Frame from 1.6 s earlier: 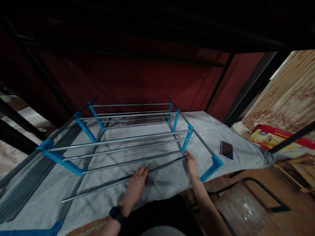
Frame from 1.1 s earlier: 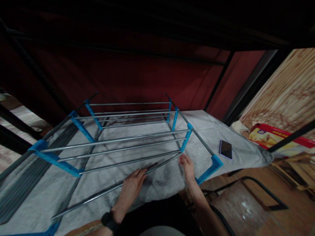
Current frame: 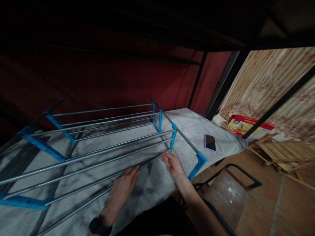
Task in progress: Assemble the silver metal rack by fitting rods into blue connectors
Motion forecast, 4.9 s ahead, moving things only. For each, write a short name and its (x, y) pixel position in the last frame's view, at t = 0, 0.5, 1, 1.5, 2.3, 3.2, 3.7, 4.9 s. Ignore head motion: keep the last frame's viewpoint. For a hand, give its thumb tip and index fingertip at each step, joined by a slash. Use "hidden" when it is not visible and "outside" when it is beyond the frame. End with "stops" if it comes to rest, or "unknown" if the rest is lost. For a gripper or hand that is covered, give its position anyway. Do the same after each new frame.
silver metal rod: (123, 179) (119, 173) (120, 173) (117, 175) (114, 177) (114, 176) (117, 175) (121, 174)
metal rack with blue connectors: (116, 147) (116, 147) (117, 147) (119, 148) (109, 152) (106, 155) stops
left hand: (136, 173)/(139, 166) (137, 164)/(140, 159) (138, 164)/(141, 159) (141, 163)/(146, 157) (138, 166)/(146, 157) (112, 179)/(115, 176) (113, 179)/(118, 175) (115, 180)/(121, 169)
right hand: (166, 152)/(166, 153) (166, 150)/(166, 151) (172, 151)/(172, 144) (172, 153)/(171, 145) (172, 156)/(174, 146) (151, 160)/(149, 158) (152, 158)/(148, 158) (65, 199)/(55, 201)

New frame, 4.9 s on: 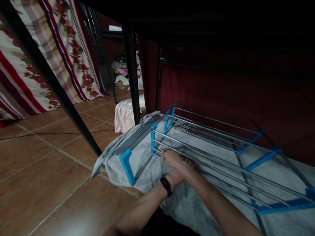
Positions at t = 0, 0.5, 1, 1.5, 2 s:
left hand: (186, 172)/(193, 168) (185, 172)/(192, 168) (153, 151)/(152, 145) stops

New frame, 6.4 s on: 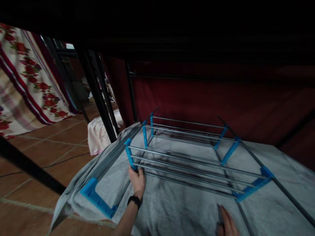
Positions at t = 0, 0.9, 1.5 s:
right hand: (221, 223)/(220, 207) (219, 225)/(211, 207) (218, 224)/(210, 207)

